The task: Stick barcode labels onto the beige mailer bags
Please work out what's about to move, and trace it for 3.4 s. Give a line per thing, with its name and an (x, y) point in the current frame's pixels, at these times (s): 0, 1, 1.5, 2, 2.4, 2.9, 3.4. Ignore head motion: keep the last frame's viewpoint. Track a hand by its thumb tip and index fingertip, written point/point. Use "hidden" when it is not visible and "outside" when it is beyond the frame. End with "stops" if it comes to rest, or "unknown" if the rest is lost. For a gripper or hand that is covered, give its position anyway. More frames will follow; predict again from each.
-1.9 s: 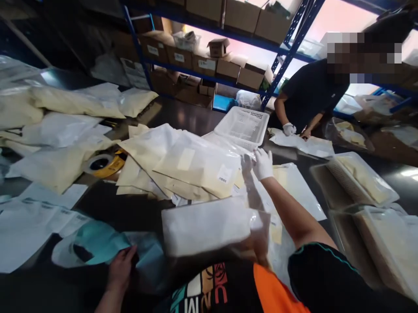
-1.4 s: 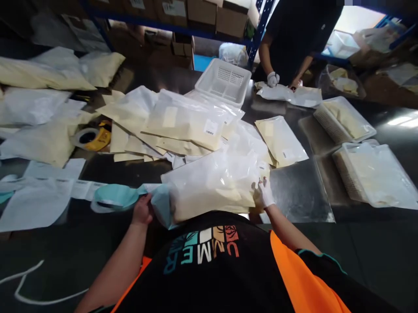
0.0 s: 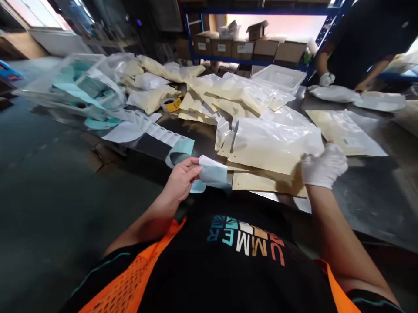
light blue label backing strip: (209, 175) (228, 172) (222, 171) (205, 162) (204, 166) (218, 172) (223, 176)
white barcode label: (212, 163) (232, 158) (224, 152) (206, 153) (205, 159) (218, 157) (224, 158)
left hand: (205, 167)/(202, 162) (226, 166)/(228, 155) (223, 162)/(228, 156) (201, 143)/(209, 149) (205, 149)/(208, 154) (219, 145)/(219, 149) (231, 153)/(228, 158)

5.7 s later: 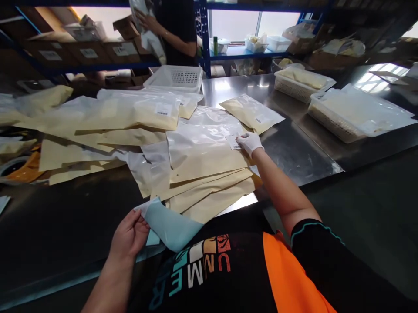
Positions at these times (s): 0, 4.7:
light blue label backing strip: (167, 223) (157, 219)
white barcode label: (235, 142) (235, 130)
left hand: (144, 210)/(141, 210) (133, 206)/(141, 203)
right hand: (235, 138)/(239, 139) (236, 154)/(237, 156)

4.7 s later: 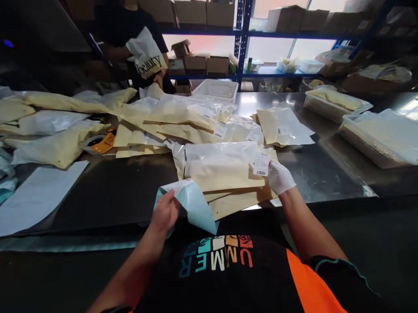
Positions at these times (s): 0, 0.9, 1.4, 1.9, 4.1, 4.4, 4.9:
light blue label backing strip: (189, 202) (193, 198) (189, 200) (188, 201) hidden (177, 210) (176, 212)
beige and white mailer bag: (223, 166) (223, 166) (223, 166) (223, 166) hidden (203, 187) (203, 186)
white barcode label: (262, 165) (252, 163) (247, 161) (262, 159) (245, 160) (233, 188) (230, 190)
left hand: (175, 186)/(179, 186) (175, 191)/(179, 187) (169, 195)/(174, 188) (168, 196)/(172, 190) unknown

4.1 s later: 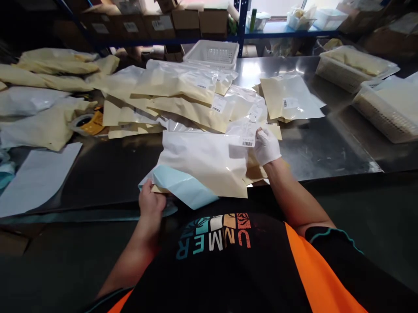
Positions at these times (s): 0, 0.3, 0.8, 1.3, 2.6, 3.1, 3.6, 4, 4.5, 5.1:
light blue label backing strip: hidden (179, 189) (179, 190) (178, 190) (179, 191) (178, 190) (192, 200) (201, 210) (205, 199) (203, 197)
beige and white mailer bag: hidden (203, 166) (203, 165) (202, 164) (205, 166) (267, 95) (270, 101) stops
white barcode label: (248, 136) (234, 166) (231, 168) (231, 169) (232, 171) (282, 107) (272, 109) stops
white barcode label: hidden hidden hidden hidden hidden hidden (180, 175) (191, 179) (193, 180) (196, 179)
right hand: (253, 130)/(256, 132) (237, 158)/(245, 162) (235, 162)/(241, 166) (233, 165)/(241, 167) (241, 165)/(245, 158) (300, 91)/(300, 94) (229, 139)/(225, 131) (192, 180)/(195, 179) (195, 180)/(195, 179) (200, 182)/(201, 184)

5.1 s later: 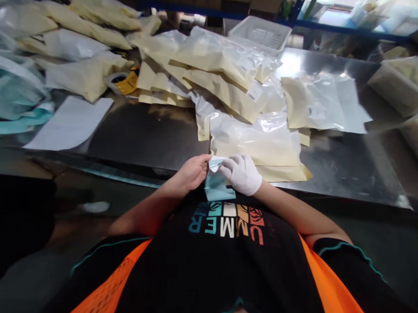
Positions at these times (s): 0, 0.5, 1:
light blue label backing strip: (219, 183) (206, 180) (203, 179)
white barcode label: (216, 163) (285, 143) (278, 143)
left hand: (214, 156)/(214, 159) (197, 158)/(203, 159) (196, 159)/(202, 160)
right hand: (220, 168)/(219, 170) (292, 136)/(296, 139) (280, 139)/(284, 142)

